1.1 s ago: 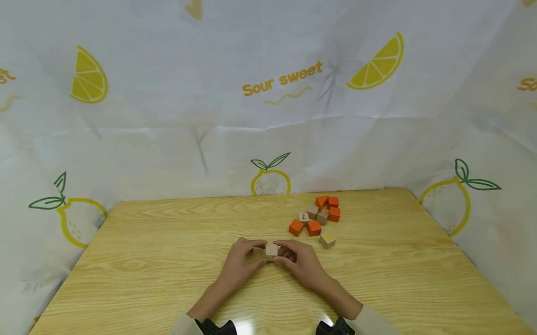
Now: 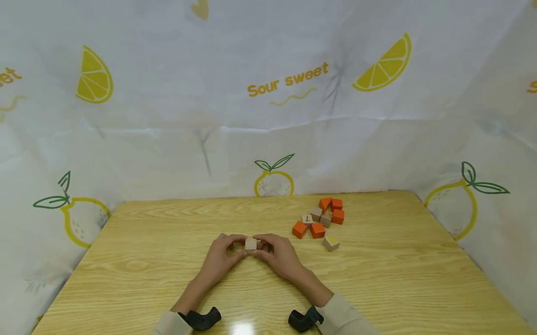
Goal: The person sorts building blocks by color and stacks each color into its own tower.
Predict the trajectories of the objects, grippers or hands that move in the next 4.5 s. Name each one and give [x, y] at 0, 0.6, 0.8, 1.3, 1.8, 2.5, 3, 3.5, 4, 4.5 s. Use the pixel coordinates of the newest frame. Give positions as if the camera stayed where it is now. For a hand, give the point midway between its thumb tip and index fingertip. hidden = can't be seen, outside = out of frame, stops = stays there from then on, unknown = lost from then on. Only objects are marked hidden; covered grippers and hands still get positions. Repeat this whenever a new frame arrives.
right hand: [258, 246] [260, 245] [262, 243] [273, 243] [291, 245] [327, 242] [340, 239] stops

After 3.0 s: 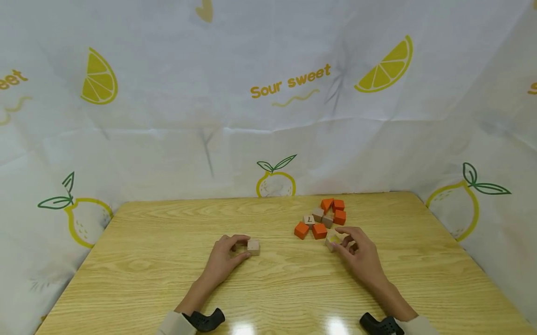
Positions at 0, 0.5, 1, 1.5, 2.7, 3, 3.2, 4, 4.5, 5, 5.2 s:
wooden block with a yellow face: [333, 242] [334, 241] [334, 244] [334, 241] [311, 236] [303, 234] [297, 234] [273, 240] [266, 245] stops
right hand: [342, 239] [340, 243] [340, 246] [341, 243] [317, 237] [309, 236] [302, 236] [279, 242] [271, 246] stops

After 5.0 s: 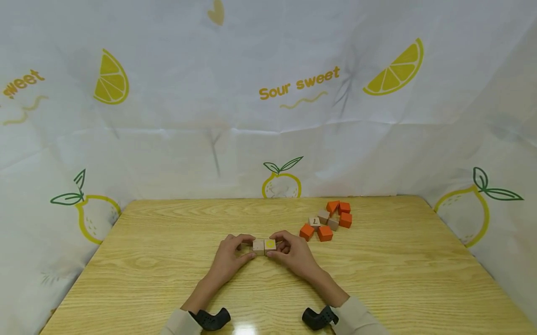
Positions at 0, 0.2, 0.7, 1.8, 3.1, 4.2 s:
right hand: [274, 248] [274, 248] [274, 249] [280, 238] [319, 221] [319, 225]

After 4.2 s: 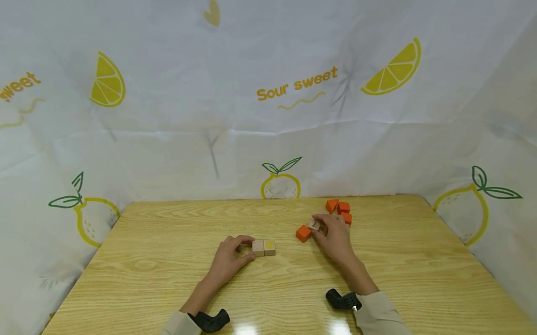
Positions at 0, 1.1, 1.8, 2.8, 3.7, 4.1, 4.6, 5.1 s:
wooden block marked 7: [315, 224] [313, 223] [295, 225] [270, 236] [258, 242] stops
right hand: [319, 225] [317, 224] [299, 226] [273, 238] [262, 242] stops

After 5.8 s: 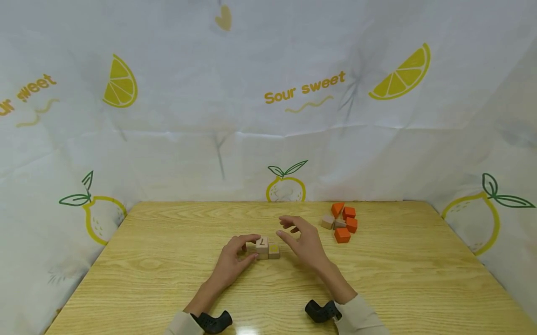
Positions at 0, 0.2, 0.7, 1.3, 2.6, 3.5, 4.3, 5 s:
plain wooden block: [327, 221] [327, 221] [327, 221] [327, 221] [329, 220] [332, 212] [323, 211] [306, 216]
right hand: [284, 227] [294, 221] [317, 215] [331, 215] [336, 220] [341, 213] [331, 212] [315, 218]

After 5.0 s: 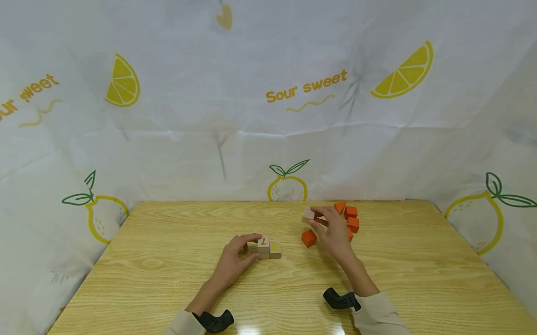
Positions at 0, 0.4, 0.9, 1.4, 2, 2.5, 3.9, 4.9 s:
plain wooden block: [308, 216] [301, 220] [295, 224] [285, 233] [276, 242] stops
right hand: [316, 217] [310, 221] [302, 225] [292, 233] [284, 243] [282, 244] [288, 236] [313, 223]

